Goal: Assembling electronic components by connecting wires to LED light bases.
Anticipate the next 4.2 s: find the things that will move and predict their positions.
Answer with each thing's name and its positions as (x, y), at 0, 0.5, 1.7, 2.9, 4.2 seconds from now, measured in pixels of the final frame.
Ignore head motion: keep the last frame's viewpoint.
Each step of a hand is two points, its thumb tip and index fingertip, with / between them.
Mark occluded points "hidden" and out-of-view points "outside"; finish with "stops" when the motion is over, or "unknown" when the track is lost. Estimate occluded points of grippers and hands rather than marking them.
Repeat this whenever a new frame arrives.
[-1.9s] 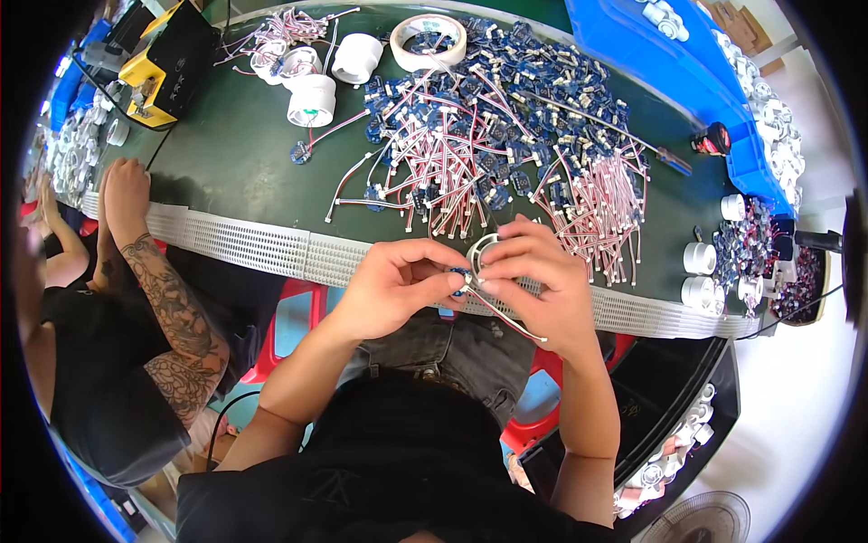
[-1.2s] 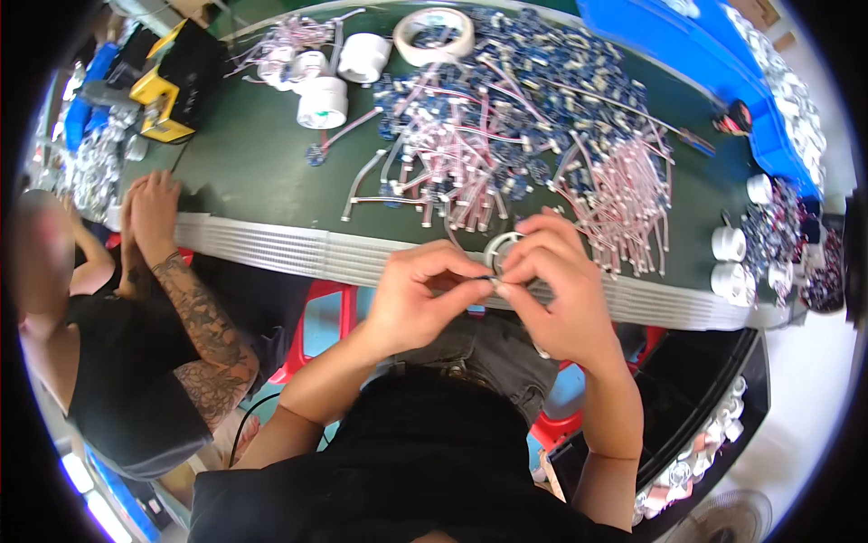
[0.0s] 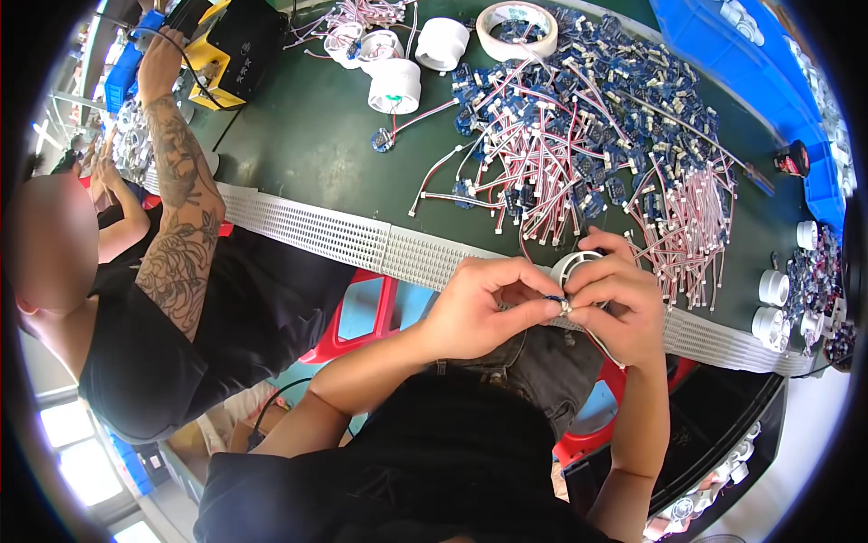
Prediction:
small blue circuit board with wire: (557, 303) (545, 301) (554, 315) (557, 314) (556, 323)
left hand: (551, 305)/(555, 296) (535, 304)/(544, 293) (546, 318)/(545, 312) (548, 319)/(544, 316) (548, 326)/(544, 323)
right hand: (563, 315)/(573, 303) (559, 313)/(564, 302) (560, 325)/(574, 313) (558, 326)/(577, 316) (557, 335)/(580, 320)

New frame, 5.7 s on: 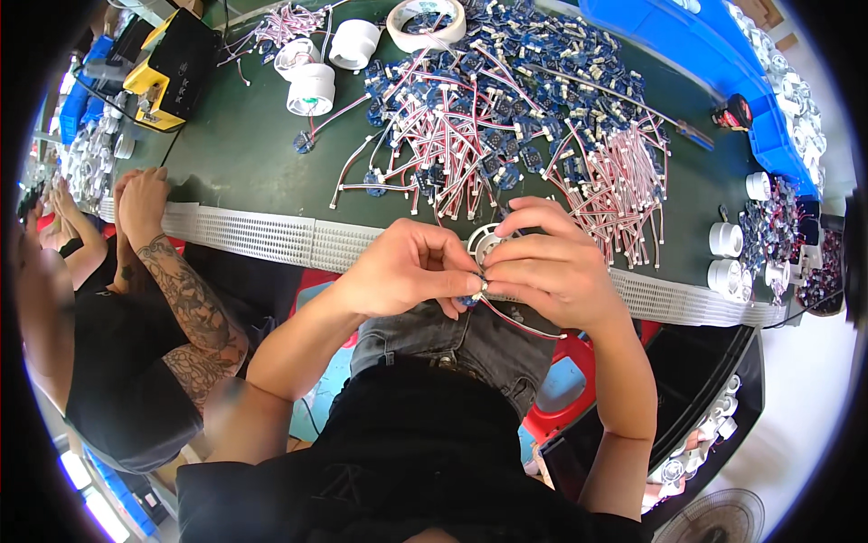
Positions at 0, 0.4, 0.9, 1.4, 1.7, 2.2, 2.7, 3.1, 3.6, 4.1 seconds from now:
white round LED light base: (492, 250) (492, 246) (462, 280) (231, 125) stops
white round LED light base: (726, 239) (726, 239) (726, 239) (734, 222) (649, 282) (594, 296) (535, 253) (510, 281) (497, 261) (490, 262)
small blue circuit board with wire: (473, 293) (475, 291) (380, 253) (245, 136) stops
small blue circuit board with wire: hidden hidden hidden hidden hidden hidden hidden hidden (335, 156) (428, 270)
left hand: (476, 281)/(473, 281) (477, 280)/(475, 277) (371, 234)/(371, 227) (232, 157)/(240, 149) (245, 175)/(246, 163) (523, 291)/(531, 233) (533, 287)/(538, 274) (417, 193)/(410, 175) (330, 166)/(336, 146) (405, 271)/(420, 263)
right hand: (491, 291)/(497, 275) (492, 291)/(496, 273) (587, 243)/(610, 203) (744, 248)/(749, 211) (677, 281)/(663, 229) (620, 287)/(583, 242) (570, 295)/(585, 248) (522, 268)/(526, 258) (512, 241)/(516, 225) (496, 243)/(499, 234)

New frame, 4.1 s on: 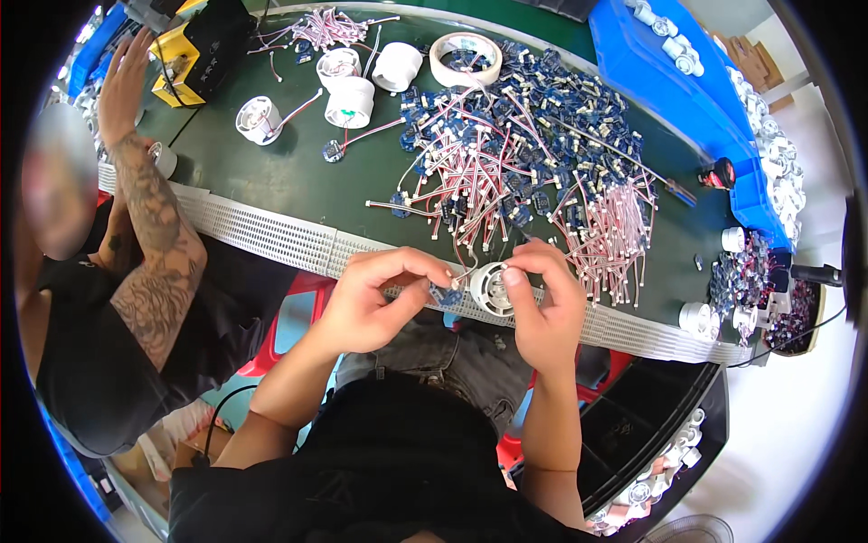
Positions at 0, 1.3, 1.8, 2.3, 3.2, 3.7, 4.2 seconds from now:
white round LED light base: (495, 289) (490, 284) (486, 284) (482, 283) (483, 283) (490, 278) (410, 280)
small blue circuit board with wire: (446, 291) (461, 291) (462, 303) (461, 308) (466, 317) (466, 303) (368, 255)
left hand: (423, 290)/(441, 284) (452, 295)/(456, 282) (455, 307)/(453, 297) (455, 314)/(454, 307) (459, 324)/(461, 313) (458, 307)/(464, 298) (346, 242)/(348, 235)
right hand: (506, 273)/(509, 265) (475, 294)/(482, 291) (471, 309)/(481, 303) (466, 318)/(480, 309) (472, 325)/(480, 313) (475, 312)/(478, 299) (567, 280)/(586, 257)

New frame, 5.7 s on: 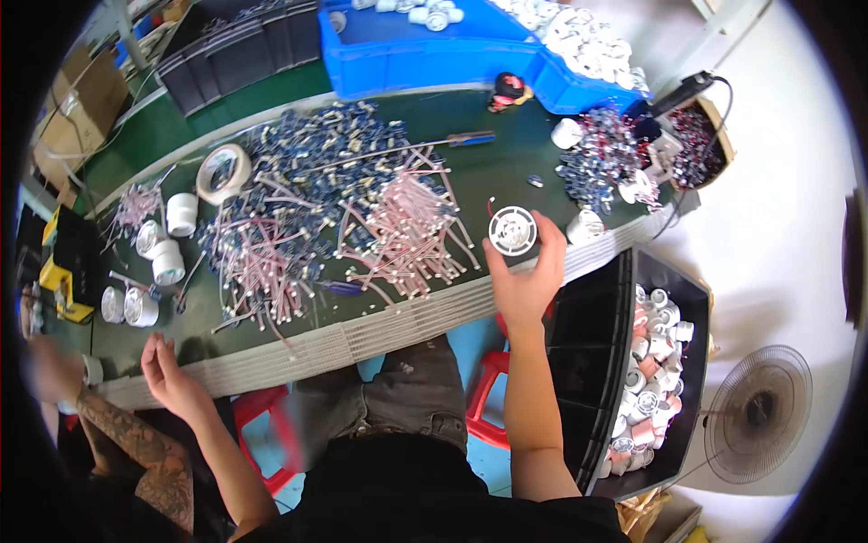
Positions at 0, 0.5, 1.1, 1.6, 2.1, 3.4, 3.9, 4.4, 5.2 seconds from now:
white round LED light base: (513, 232) (347, 323) (316, 322) (316, 322) (318, 324) (318, 330) (321, 326) (316, 321) (308, 315)
small blue circuit board with wire: (229, 315) (229, 315) (229, 315) (266, 299) (257, 309) (297, 342) (297, 341) (297, 341) (308, 344)
left hand: (158, 346)/(154, 336) (314, 352)/(297, 308) (293, 341)/(283, 332) (276, 309)/(263, 290) (252, 320)/(251, 296) (300, 347)/(292, 339) (303, 348)/(291, 343) (307, 348)/(300, 338) (318, 352)/(314, 345)
right hand: (493, 242)/(536, 214) (345, 348)/(363, 288) (326, 340)/(316, 331) (327, 337)/(313, 325) (337, 310)/(331, 300) (317, 340)/(314, 332) (322, 341)/(314, 329) (314, 340)/(311, 331) (331, 345)/(325, 336)

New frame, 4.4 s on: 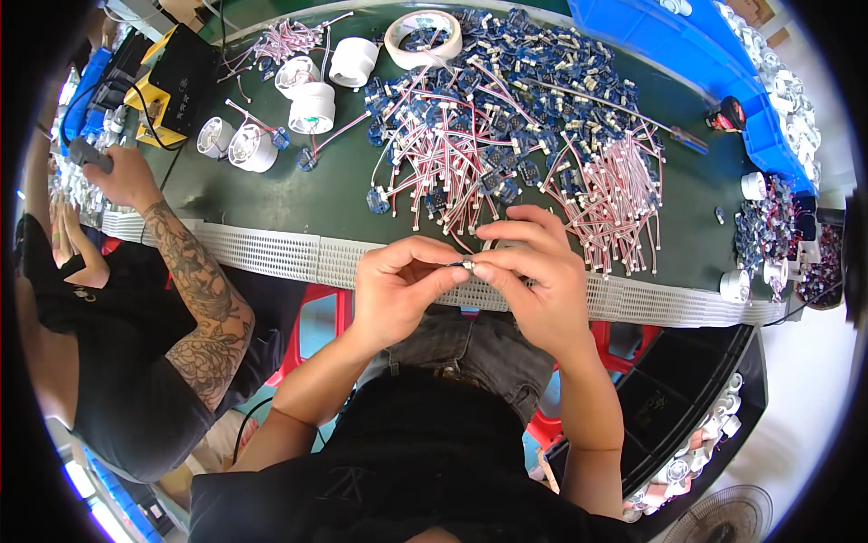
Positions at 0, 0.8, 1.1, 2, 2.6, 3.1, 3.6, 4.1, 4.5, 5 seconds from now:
white round LED light base: (509, 258) (504, 248) (503, 250) (498, 255) (493, 255) (253, 191) (235, 182) stops
white round LED light base: (735, 285) (735, 285) (735, 285) (735, 285) (735, 285) (724, 279) (710, 273) (516, 271) (514, 270) (525, 270)
small blue circuit board with wire: (462, 266) (479, 277) (481, 284) (479, 291) (477, 298) (236, 219) (256, 169) stops
small blue circuit board with wire: (378, 200) (378, 200) (378, 200) (378, 200) (378, 200) (378, 200) (378, 200) (383, 210) (378, 215) (365, 217)
left hand: (460, 276)/(460, 261) (472, 286)/(472, 276) (476, 292)/(474, 283) (477, 305)/(475, 295) (480, 307)/(479, 297) (225, 223)/(228, 208) (319, 227)/(300, 202) (384, 222)/(380, 193) (378, 226)/(377, 196) (375, 228)/(368, 204)
right hand: (479, 271)/(478, 259) (494, 286)/(495, 273) (495, 290)/(500, 278) (492, 302)/(499, 292) (493, 309)/(499, 295) (718, 234)/(734, 236) (694, 267)/(733, 255) (504, 304)/(553, 236) (549, 293)/(550, 262) (556, 269)/(561, 256)

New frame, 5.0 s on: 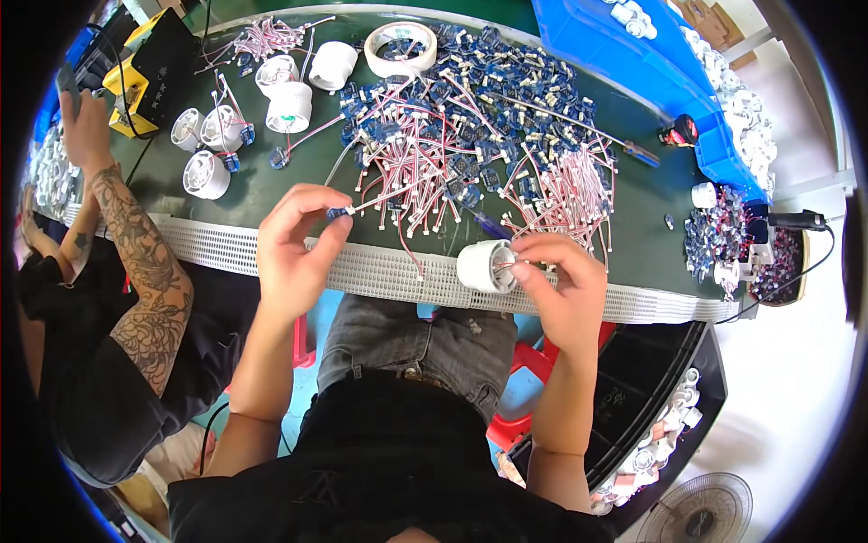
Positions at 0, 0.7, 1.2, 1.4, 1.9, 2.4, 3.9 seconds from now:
white round LED light base: (487, 266) (490, 243) (644, 70) (732, 71) hidden hidden hidden
white round LED light base: hidden hidden hidden hidden (671, 408) (686, 356) (489, 256)
small blue circuit board with wire: (338, 214) (331, 230) (347, 238) (321, 223) (348, 213) (351, 220) (455, 268)
left hand: (345, 226)/(341, 202) (341, 245)/(332, 212) (352, 248)/(345, 222) (331, 230)/(326, 205) (348, 213)/(347, 195) (343, 226)/(342, 210) (451, 273)/(461, 257)
right hand: (515, 266)/(520, 254) (501, 240)/(506, 217) (643, 78)/(651, 73) (704, 82)/(725, 81) (663, 404)/(679, 408) (692, 379)/(711, 329) (505, 265)/(500, 248)

